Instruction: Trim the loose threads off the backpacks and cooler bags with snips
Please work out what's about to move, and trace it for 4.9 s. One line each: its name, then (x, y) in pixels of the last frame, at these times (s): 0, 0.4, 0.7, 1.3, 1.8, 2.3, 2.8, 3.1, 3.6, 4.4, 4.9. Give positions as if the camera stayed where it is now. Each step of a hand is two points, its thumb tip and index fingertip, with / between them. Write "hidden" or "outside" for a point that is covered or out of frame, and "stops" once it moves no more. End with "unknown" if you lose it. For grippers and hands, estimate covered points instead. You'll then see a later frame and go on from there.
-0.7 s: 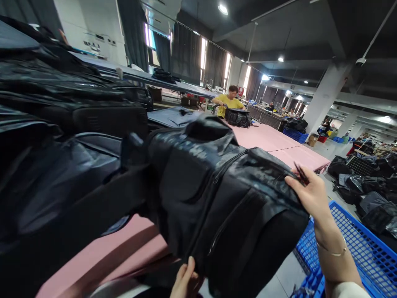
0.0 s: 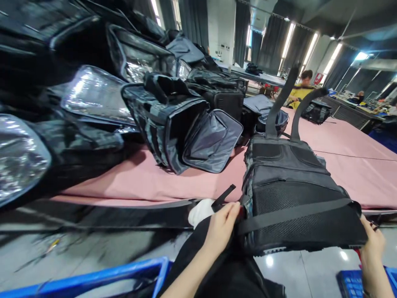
black and grey camouflage backpack: (295, 192) (297, 190) (290, 191) stops
black thread snips with red trim: (373, 227) (341, 249) (343, 252) (263, 290) (260, 278) (262, 279) (256, 270) (256, 269) (257, 273) (272, 271) (269, 280)
left hand: (239, 206)/(243, 209) (244, 186)/(248, 181) (115, 209)/(124, 205) (217, 271)/(230, 256) (241, 274)/(239, 294) (234, 275)/(240, 271) (232, 274)/(235, 266) (232, 270)/(235, 265) (231, 269)/(233, 266) (237, 244)/(232, 248) (245, 259)/(243, 267)
right hand: (363, 219)/(365, 221) (340, 232)/(341, 223) (338, 235)/(340, 223) (252, 281)/(248, 290) (247, 275)/(248, 269) (247, 279)/(251, 283) (254, 279)/(252, 264) (257, 277)/(254, 272) (257, 280)/(254, 275) (270, 285)/(272, 267) (266, 292)/(269, 276)

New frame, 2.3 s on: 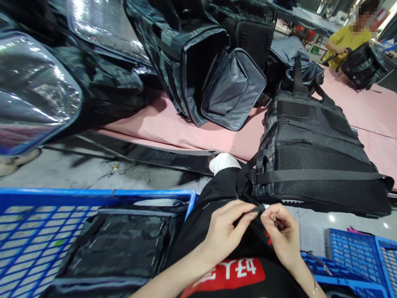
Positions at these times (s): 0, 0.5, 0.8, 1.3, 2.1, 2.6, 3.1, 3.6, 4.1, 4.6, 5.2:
black and grey camouflage backpack: (318, 155) (319, 155) (317, 154) (319, 152) (322, 152) (324, 152) (324, 153) (322, 152) (322, 151) (326, 154) (314, 157)
black thread snips with red trim: (277, 222) (271, 214) (272, 214) (272, 216) (288, 219) (284, 224) (286, 221) (283, 218) (286, 221) (327, 216) (335, 210)
left hand: (253, 214)/(258, 212) (251, 212)/(253, 207) (251, 210)/(253, 207) (250, 209)/(252, 207) (259, 192)/(251, 194) (267, 205)/(264, 210) (268, 207)/(265, 210) (266, 210)/(265, 214) (268, 212)/(264, 213) (271, 180)/(268, 189) (312, 139)/(309, 141)
right hand: (263, 219)/(266, 222) (269, 220)/(269, 209) (271, 219)/(270, 215) (271, 221)/(269, 217) (284, 227)/(288, 215) (279, 231)/(286, 222) (283, 227)/(285, 223) (281, 226)/(283, 223) (284, 227)/(288, 220) (332, 224)/(332, 213) (327, 201)/(340, 193)

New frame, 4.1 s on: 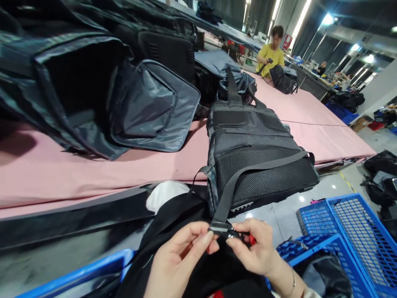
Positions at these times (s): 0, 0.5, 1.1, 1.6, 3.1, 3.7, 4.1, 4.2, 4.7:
black and grey camouflage backpack: (256, 153) (256, 155) (256, 158) (255, 162) (266, 173) (265, 175) stops
black thread snips with red trim: (234, 234) (274, 208) (283, 198) (282, 200) (323, 197) (318, 201) (318, 201) (319, 201) (322, 207)
left hand: (213, 235)/(211, 238) (208, 200)/(208, 210) (248, 143)/(249, 146) (242, 149)/(245, 149) (256, 196)/(256, 197) (251, 132)/(249, 135) (247, 124)/(246, 128) (247, 124)/(246, 128) (244, 120)/(242, 123)
right hand: (233, 242)/(236, 232) (278, 214)/(278, 203) (276, 193)/(284, 182) (275, 194)/(284, 183) (318, 193)/(312, 194) (311, 199)/(307, 200) (312, 198)/(308, 200) (312, 198)/(308, 200) (314, 201)/(313, 204)

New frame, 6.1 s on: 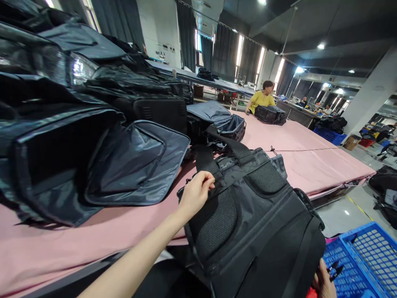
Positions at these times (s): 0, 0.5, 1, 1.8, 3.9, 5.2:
black and grey camouflage backpack: (254, 228) (251, 221) (247, 219) (251, 215) (259, 227) (252, 232)
black thread snips with red trim: hidden hidden hidden (271, 168) (278, 168) (258, 176)
left hand: (212, 180)/(213, 183) (238, 165)/(238, 162) (237, 164)/(237, 166) (253, 156)/(249, 158) (258, 262)/(261, 255) (218, 181)/(227, 177)

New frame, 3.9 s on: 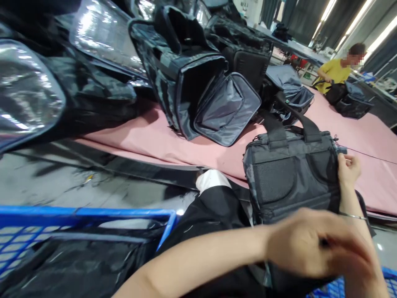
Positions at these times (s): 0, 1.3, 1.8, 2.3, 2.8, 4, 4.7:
black and grey camouflage backpack: (301, 203) (300, 205) (299, 201) (299, 202) (297, 202) (284, 194) (297, 190)
black thread snips with red trim: (349, 162) (325, 160) (303, 165) (302, 164) (306, 158) hidden (346, 271)
left hand: (345, 235)/(340, 231) (285, 147)/(294, 147) (283, 149)/(293, 148) (283, 150)/(292, 149) (283, 151)/(292, 150) (244, 190)/(241, 200) (296, 206)/(288, 202)
right hand: (342, 155)/(342, 158) (322, 160)/(324, 159) (301, 167)/(302, 164) (300, 167)/(301, 165) (313, 157)/(305, 158) (335, 256)/(332, 257) (340, 257)/(330, 245)

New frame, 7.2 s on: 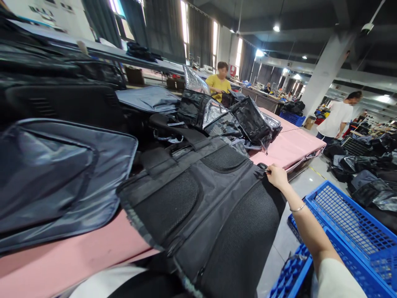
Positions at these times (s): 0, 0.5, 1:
black and grey camouflage backpack: (211, 211) (214, 212) (221, 200)
black thread snips with red trim: (267, 171) (282, 167) (285, 219)
right hand: (269, 173)/(266, 172) (278, 165)/(274, 169) (282, 212)/(272, 199)

